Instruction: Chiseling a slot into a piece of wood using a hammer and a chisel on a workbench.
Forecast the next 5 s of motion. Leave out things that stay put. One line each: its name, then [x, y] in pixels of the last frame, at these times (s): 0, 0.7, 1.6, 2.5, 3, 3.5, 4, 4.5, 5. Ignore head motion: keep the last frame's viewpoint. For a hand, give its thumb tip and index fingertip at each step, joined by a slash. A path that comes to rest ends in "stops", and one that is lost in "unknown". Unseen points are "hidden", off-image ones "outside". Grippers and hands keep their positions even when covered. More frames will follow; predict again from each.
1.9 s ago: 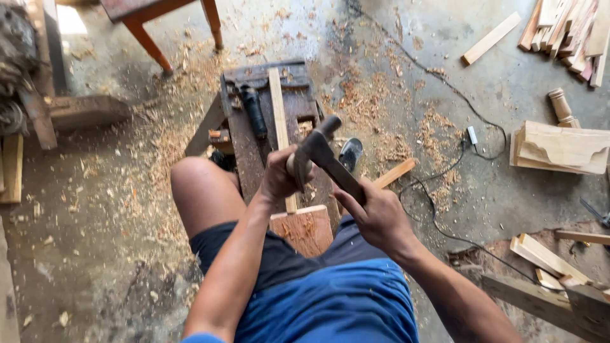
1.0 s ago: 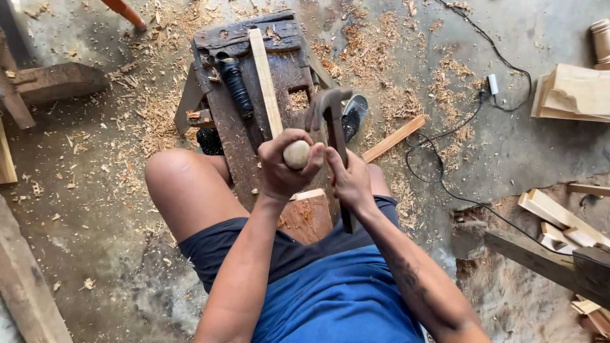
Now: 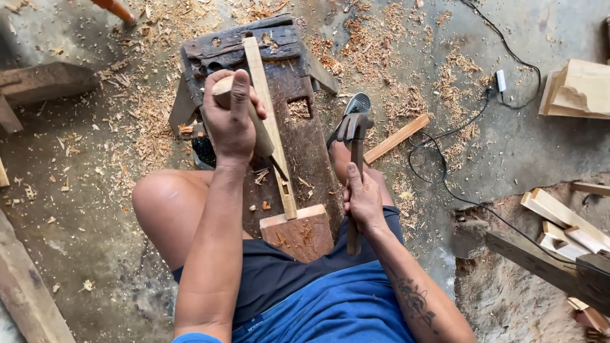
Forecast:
claw hammer with dark handle: [356, 164] [376, 159] [370, 180] [322, 168] [353, 178] [365, 177] [360, 176] [358, 165] [386, 76]
chisel with pale wooden handle: [253, 129] [282, 128] [280, 143] [254, 143] [283, 127] [273, 126] [273, 125] [287, 113] [291, 124]
left hand: [238, 77]/[240, 79] [303, 110]/[283, 102] [294, 99]/[284, 104] [264, 108]/[254, 105] [300, 122]/[274, 99] [292, 115]/[278, 106] [295, 113]/[273, 100] [302, 96]/[281, 86] [312, 120]/[292, 102]
right hand: [352, 165]/[348, 186] [369, 182]/[363, 191] [369, 176]/[364, 198] [303, 187]/[319, 183] [336, 192]/[344, 195] [349, 188]/[356, 192] [345, 188]/[352, 193] [345, 175]/[349, 185] [379, 104]/[372, 98]

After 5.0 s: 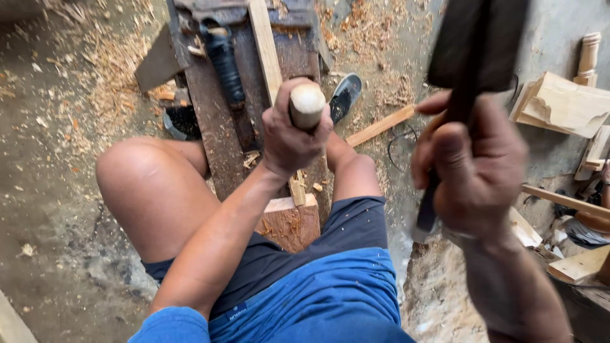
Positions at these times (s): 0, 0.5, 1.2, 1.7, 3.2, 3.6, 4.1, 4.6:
claw hammer with dark handle: [462, 95] [380, 69] [409, 31] [315, 54] [408, 170] [340, 153] [320, 114] [323, 114]
chisel with pale wooden handle: [306, 114] [296, 119] [301, 105] [294, 112] [305, 179] [305, 185] [344, 234] [306, 214]
pale wood strip with a slot: [274, 91] [274, 91] [274, 91] [274, 91] [274, 91] [274, 91] [289, 87] [285, 117]
left hand: [331, 113]/[313, 89] [316, 113]/[299, 97] [317, 103]/[307, 92] [309, 106]/[298, 96] [333, 169]/[312, 160] [336, 186]/[321, 167] [381, 231]/[368, 226] [337, 205]/[325, 207]
right hand: [454, 133]/[428, 113] [379, 113]/[398, 117] [373, 16]/[375, 36] [296, 84]/[316, 78] [417, 269]/[411, 247] [355, 227]/[367, 218] [314, 166]/[324, 157] [326, 152]/[335, 142]

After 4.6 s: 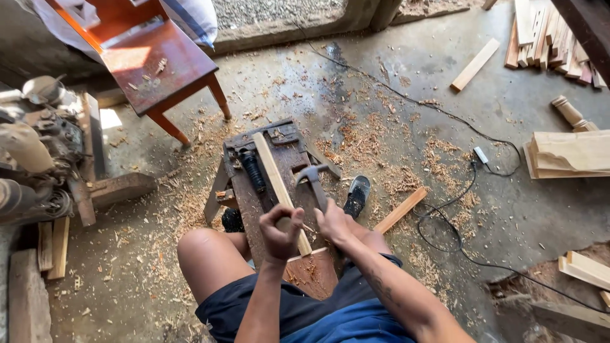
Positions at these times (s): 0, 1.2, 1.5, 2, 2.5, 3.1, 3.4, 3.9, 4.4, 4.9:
claw hammer with dark handle: [318, 193] [312, 183] [312, 183] [312, 183] [312, 183] [312, 183] [312, 183] [312, 183] [312, 183] [323, 187]
chisel with pale wooden handle: [285, 225] [291, 244] [301, 255] [274, 256] [293, 236] [359, 265] [354, 256] [324, 220] [304, 211] [303, 217]
chisel with black wrapped handle: [255, 176] [255, 176] [255, 176] [255, 176] [255, 176] [255, 176] [255, 176] [255, 176] [242, 165] [220, 174]
pale wood strip with a slot: [280, 191] [268, 186] [266, 181] [261, 175] [269, 180] [277, 182] [275, 180] [268, 183] stops
left hand: [303, 211]/[300, 219] [338, 291]/[325, 294] [346, 312]/[339, 300] [312, 313]/[315, 303] [327, 286]/[323, 260] [296, 215]/[275, 186] [294, 214]/[274, 185] [259, 189]/[245, 181] [254, 169]/[229, 165] [236, 179]/[233, 167]
right hand: [316, 208]/[324, 202] [264, 189]/[269, 167] [262, 185]/[270, 164] [258, 179]/[267, 160] [311, 215]/[286, 238] [357, 238]/[355, 245] [355, 233]/[355, 240] [314, 230]/[326, 208] [316, 209]/[323, 196] [314, 203]/[325, 203]

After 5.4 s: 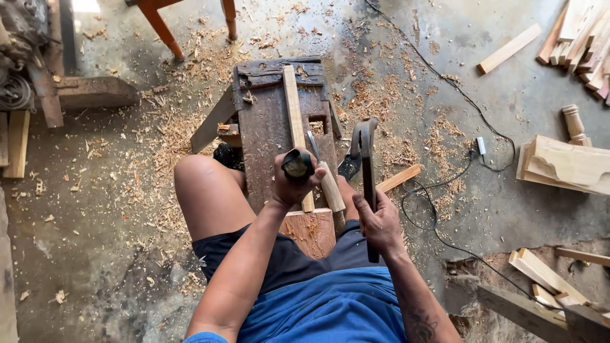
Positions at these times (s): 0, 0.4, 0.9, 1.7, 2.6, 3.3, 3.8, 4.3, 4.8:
claw hammer with dark handle: [368, 176] [374, 174] [350, 166] [307, 191] [359, 178] [359, 221] [353, 216] [355, 189] [339, 166]
chisel with black wrapped handle: [297, 169] [299, 177] [294, 174] [307, 167] [296, 111] [309, 143] [328, 150] [334, 152] [322, 148]
left hand: [326, 170]/[314, 168] [327, 176]/[315, 172] [320, 176]/[310, 170] [326, 176]/[318, 171] [313, 125]/[313, 126] [333, 145]/[320, 132] [351, 152]/[334, 136] [353, 155]/[341, 136] [345, 154]/[336, 136]
right hand: [356, 195]/[358, 204] [368, 205]/[371, 209] [359, 210]/[367, 196] [340, 231]/[358, 208] [360, 208]/[358, 216] [371, 238]/[365, 253] [365, 235]/[362, 248] [371, 218]/[360, 219] [361, 216]/[361, 208]

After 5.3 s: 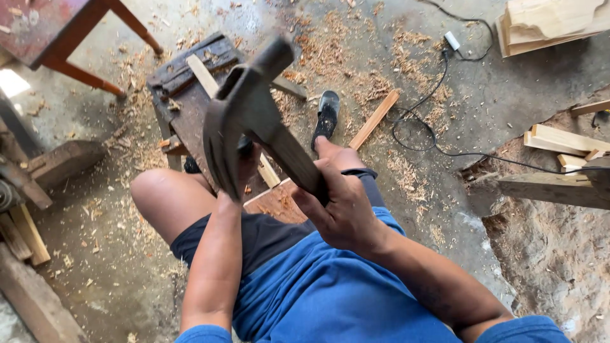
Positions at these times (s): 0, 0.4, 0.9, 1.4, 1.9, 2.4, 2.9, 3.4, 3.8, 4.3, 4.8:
claw hammer with dark handle: [276, 143] [260, 158] [282, 166] [300, 167] [323, 179] [322, 190] [321, 181] [291, 140] [286, 154] [299, 143] [345, 185]
chisel with black wrapped handle: [245, 148] [232, 153] [250, 147] [248, 141] [242, 138] [241, 132] [251, 137] [241, 132] [252, 154] [256, 141] [203, 114]
left hand: [257, 142]/[239, 126] [261, 145]/[252, 141] [268, 136]/[265, 125] [261, 134]/[261, 133] [261, 133]/[255, 131] [266, 125]/[261, 127] [271, 132]/[265, 132] [267, 132]/[259, 126] [270, 150]/[261, 144] [273, 136]/[256, 129] [209, 103]/[204, 99]
right hand: [294, 196]/[302, 171] [281, 199]/[294, 182] [292, 200]/[299, 195] [305, 195]/[312, 207] [322, 198]/[318, 202] [323, 203]/[320, 214] [321, 193]/[320, 204] [301, 177]/[304, 184] [299, 181]/[311, 173] [303, 177]/[310, 174] [341, 186]/[344, 202]

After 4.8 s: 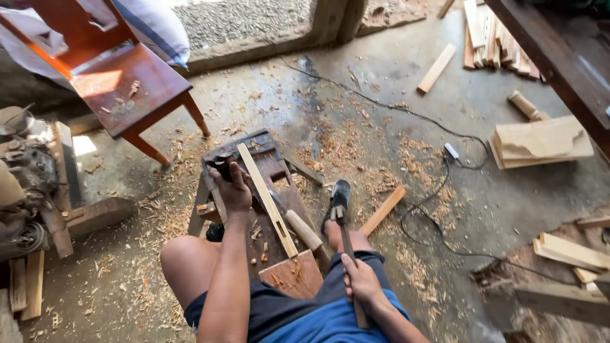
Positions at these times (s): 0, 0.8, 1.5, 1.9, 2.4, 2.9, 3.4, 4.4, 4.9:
claw hammer with dark handle: [348, 252] [352, 258] [360, 261] [361, 251] [333, 248] [299, 174] [277, 150] [297, 201] [301, 198]
chisel with pale wooden handle: [297, 224] [297, 224] [307, 220] [243, 188] [226, 189] [230, 188] [228, 183] [234, 198] [236, 189]
chisel with black wrapped handle: [229, 173] [237, 209] stops
left hand: [235, 165]/[230, 160] [277, 208]/[252, 188] [315, 226]/[319, 224] [276, 191]/[264, 182] [269, 195]/[261, 192] [272, 191]/[264, 186] [264, 186]/[259, 182] [276, 206]/[269, 203] [275, 188]/[269, 188]
right hand: [344, 254]/[345, 270] [348, 259]/[349, 275] [356, 253]/[355, 269] [358, 253]/[358, 269] [331, 255]/[338, 271] [297, 200]/[303, 201] [274, 170]/[286, 171] [299, 219]/[307, 216] [300, 216]/[306, 215]

